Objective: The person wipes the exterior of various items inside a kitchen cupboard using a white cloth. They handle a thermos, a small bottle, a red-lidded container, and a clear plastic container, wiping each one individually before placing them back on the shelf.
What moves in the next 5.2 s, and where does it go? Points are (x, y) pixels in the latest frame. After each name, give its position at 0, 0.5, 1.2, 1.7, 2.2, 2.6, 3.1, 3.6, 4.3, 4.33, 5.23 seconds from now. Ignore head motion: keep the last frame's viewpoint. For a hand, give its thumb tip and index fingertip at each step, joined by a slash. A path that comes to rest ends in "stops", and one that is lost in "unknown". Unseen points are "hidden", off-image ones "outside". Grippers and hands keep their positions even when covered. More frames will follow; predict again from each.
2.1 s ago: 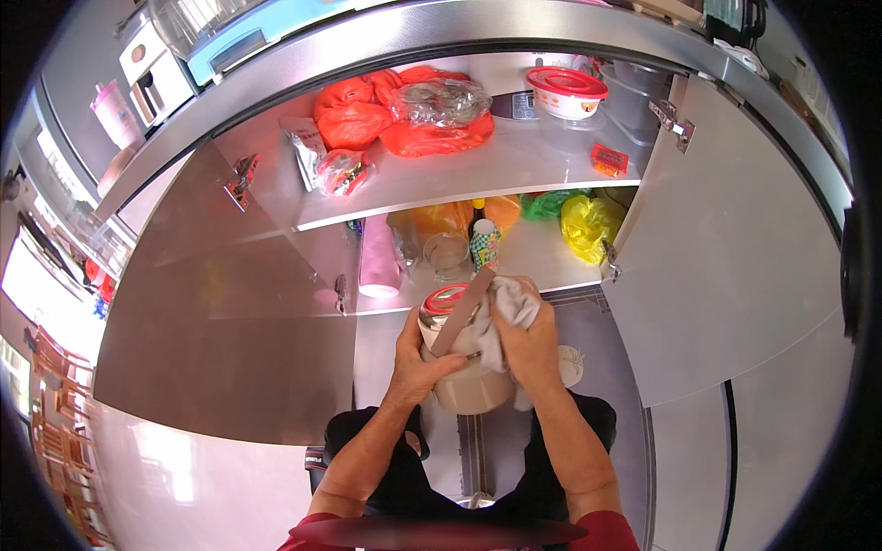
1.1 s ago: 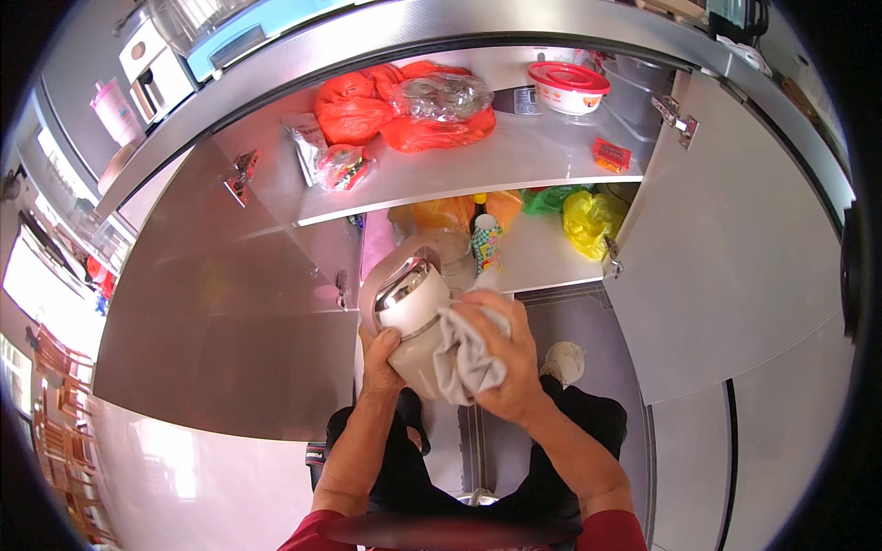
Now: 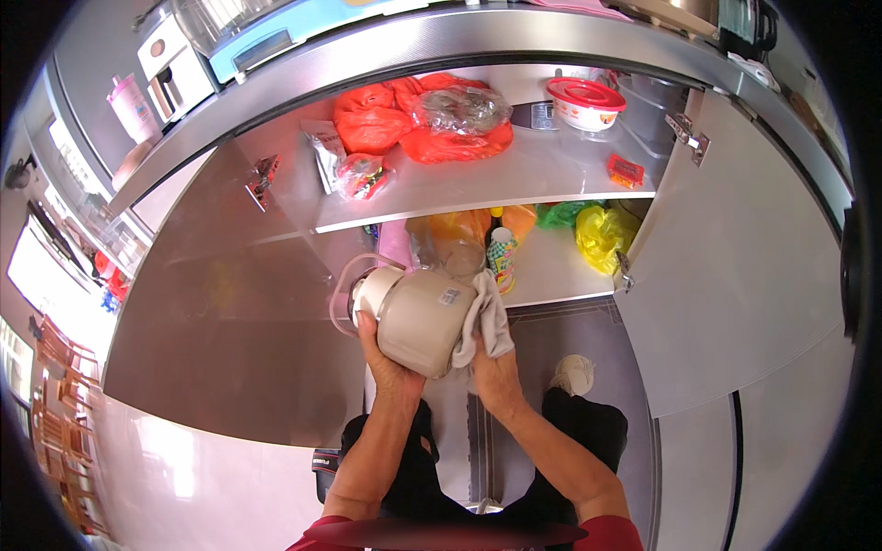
beige thermos with handle: (413, 317) (420, 319) (466, 366) (437, 196) (430, 170) stops
white cloth: (487, 317) (473, 359) (529, 361) (532, 348) (543, 342) (540, 350) (532, 367) (546, 366) (550, 328) (548, 329) (524, 349)
colorful checkered can: (502, 259) (502, 259) (502, 259) (502, 259) (502, 259) (502, 259) (502, 259) (499, 259) hidden hidden (335, 197)
left hand: (358, 312)/(392, 289) (400, 335)/(400, 299) (434, 378)/(441, 317) (442, 189)/(405, 164) (443, 161)/(406, 147) (440, 159)/(410, 140) (488, 267)/(467, 239) (511, 265)/(490, 248) (546, 333)/(541, 304) (548, 338)/(544, 309) (359, 187)/(325, 178)
right hand: (466, 326)/(483, 293) (479, 356)/(484, 321) (509, 339)/(498, 322) (521, 336)/(510, 329) (534, 337)/(527, 328) (530, 347)/(527, 336) (526, 367)/(524, 351) (539, 368)/(537, 349) (559, 335)/(564, 299) (555, 336)/(558, 302) (527, 340)/(533, 325)

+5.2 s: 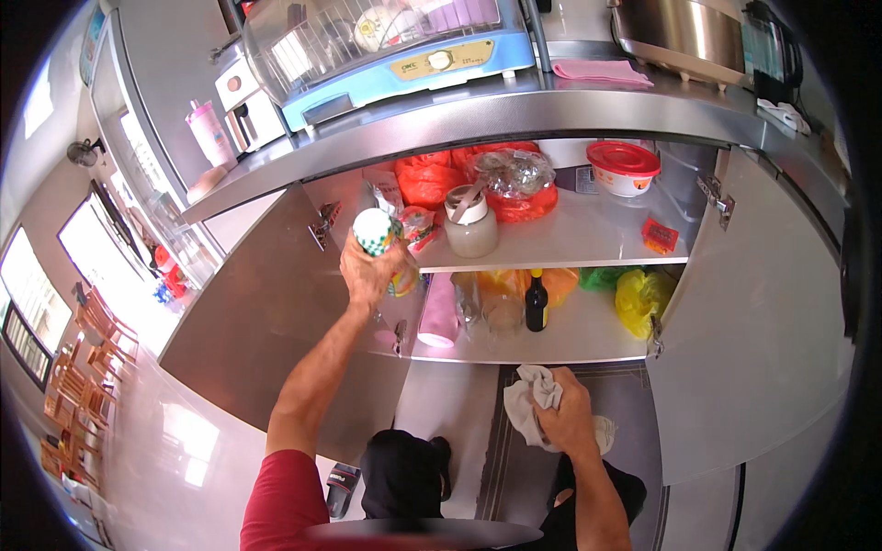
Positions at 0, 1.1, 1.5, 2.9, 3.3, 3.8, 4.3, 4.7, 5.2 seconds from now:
white cloth: (531, 401) (506, 386) (502, 408) (512, 438) (504, 435) (507, 436) (508, 429) (512, 431) (545, 407)
colorful checkered can: (383, 248) (378, 214) stops
left hand: (405, 241)/(377, 229) (392, 200)/(355, 199) (455, 276)/(440, 251) (547, 292)/(545, 287) (539, 289)/(533, 280) (540, 291)/(537, 285) (533, 289)/(529, 282) (513, 337)/(510, 334) (497, 373)/(495, 369)
right hand: (535, 394)/(543, 380) (509, 382)/(518, 364) (508, 412)/(509, 387) (511, 452)/(510, 418) (506, 448)/(506, 414) (511, 447)/(508, 415) (510, 444)/(506, 413) (520, 433)/(516, 415) (547, 402)/(555, 385)

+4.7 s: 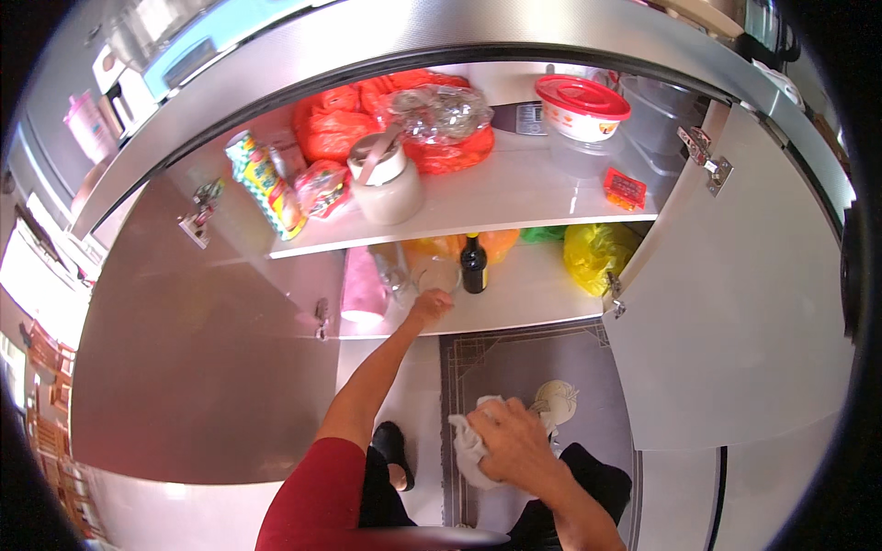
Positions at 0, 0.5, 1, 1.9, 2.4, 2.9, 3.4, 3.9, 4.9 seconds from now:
white cloth: (470, 444) (506, 411) (470, 415) (496, 427) (481, 405) (496, 382) (510, 371) (626, 315) (667, 288)
red sauce packet: (624, 190) (624, 190) (624, 190) (624, 190) (624, 190) (624, 190) (624, 190) (624, 190) (631, 266)
left hand: (451, 305)/(448, 301) (439, 356)/(436, 350) (468, 328)/(468, 323) (507, 403)/(508, 354) (479, 388)/(473, 358) (496, 376)/(494, 353) (520, 351)/(509, 333) (612, 217)/(590, 199) (616, 257)/(602, 257)
right hand: (480, 444)/(472, 425) (508, 406)/(515, 384) (471, 416)/(475, 395) (493, 389)/(489, 376) (526, 409)/(518, 406) (529, 397)/(528, 396) (539, 372)/(547, 346) (621, 314)/(623, 287) (658, 299)/(679, 275)

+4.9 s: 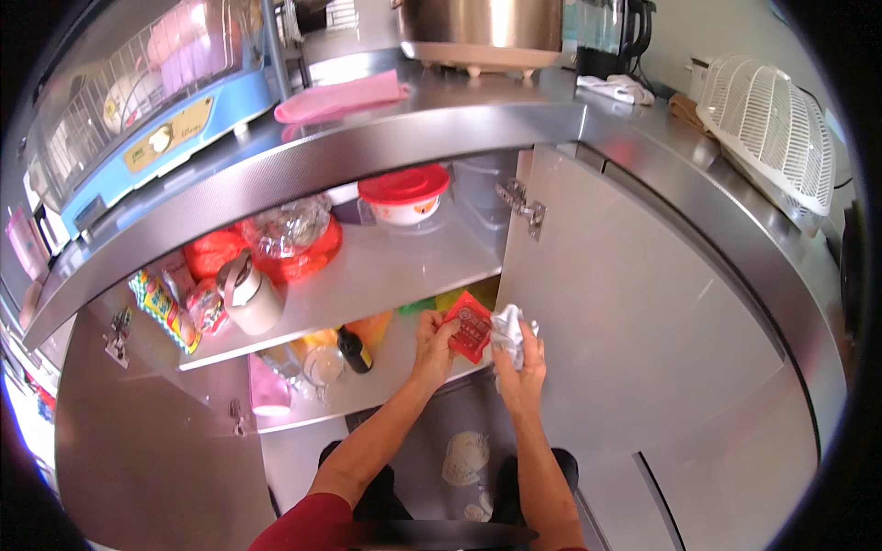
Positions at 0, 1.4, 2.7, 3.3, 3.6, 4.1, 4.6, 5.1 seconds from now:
white cloth: (509, 336) (422, 354) (419, 398) (371, 404) (358, 411) (389, 392) (383, 372) (356, 392)
red sauce packet: (469, 326) (369, 378) (348, 379) (312, 396) (339, 408) (367, 405) (345, 388) (243, 402)
left hand: (456, 320)/(444, 323) (365, 369)/(356, 353) (327, 361)/(342, 352) (283, 366)/(314, 372) (332, 369)/(358, 375) (346, 365)/(385, 362) (349, 386)/(360, 365) (219, 407)/(244, 364)
right hand: (501, 349)/(519, 321) (411, 361)/(422, 338) (424, 396)/(418, 365) (379, 424)/(361, 403) (374, 434)/(353, 414) (391, 397)/(388, 371) (376, 385)/(375, 358) (358, 409)/(349, 384)

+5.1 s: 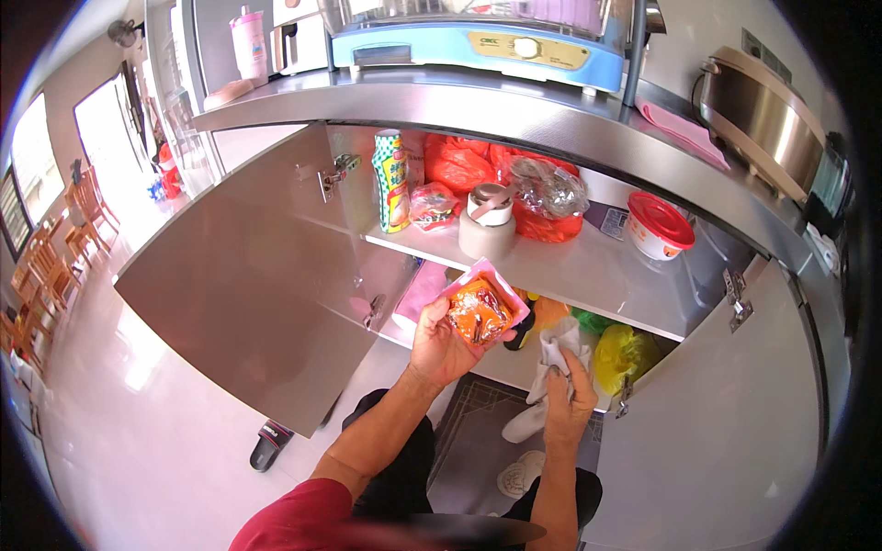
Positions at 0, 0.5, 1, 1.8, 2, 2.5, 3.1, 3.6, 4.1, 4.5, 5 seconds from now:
white cloth: (557, 361) (524, 313) (529, 318) (543, 333) (536, 330) (540, 333) (494, 357) (547, 326) (542, 348) (528, 402) (522, 334)
red sauce packet: (481, 307) (468, 316) (477, 309) (481, 300) (479, 300) (490, 307) (483, 304) (502, 341) (496, 312) (519, 333) (504, 310)
left hand: (441, 296)/(486, 276) (441, 306)/(479, 285) (453, 304)/(492, 283) (485, 328)/(489, 289) (481, 327)/(489, 289) (482, 319)/(493, 291) (460, 305)/(483, 282) (522, 360)/(521, 318) (484, 318)/(497, 295) (498, 320)/(513, 303) (487, 310)/(519, 306)
right hand: (547, 375)/(556, 350) (514, 342)/(512, 312) (521, 345)/(518, 313) (535, 351)/(538, 327) (529, 353)/(532, 325) (531, 351)/(533, 321) (502, 392)/(487, 368) (536, 358)/(533, 332) (536, 365)/(533, 339) (542, 351)/(546, 326) (503, 367)/(508, 344)

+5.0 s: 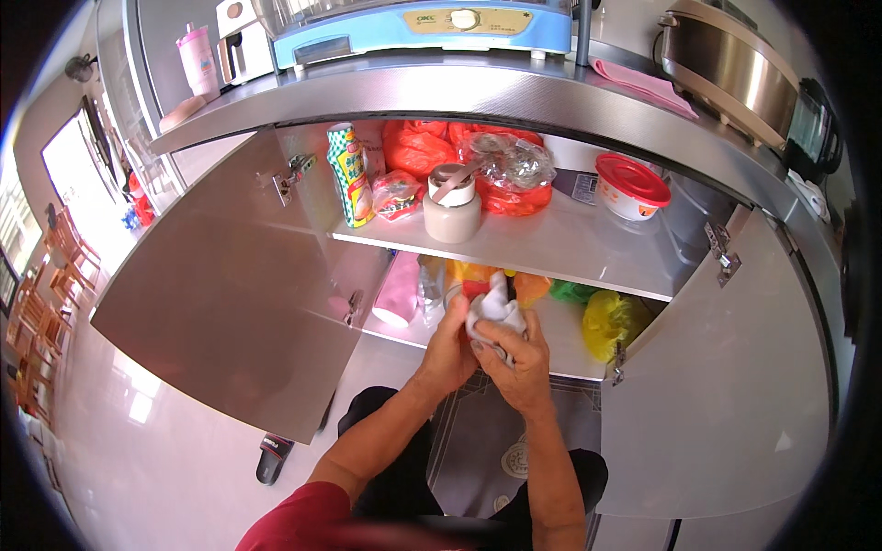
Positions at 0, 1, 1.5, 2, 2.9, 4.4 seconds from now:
white cloth: (495, 314) (505, 308) (517, 315) (514, 337) (517, 345) (616, 353)
red sauce packet: (474, 291) (465, 317) (485, 333) (406, 232) (403, 222) (408, 221)
left hand: (456, 293)/(491, 285) (430, 287)/(477, 281) (475, 305)/(504, 300) (399, 230)/(396, 233) (387, 221)/(381, 231) (589, 184)/(576, 185)
right hand: (481, 350)/(482, 325) (494, 345)/(496, 313) (506, 351)/(506, 325) (510, 362)/(508, 341) (517, 373)/(514, 353) (605, 374)/(610, 354)

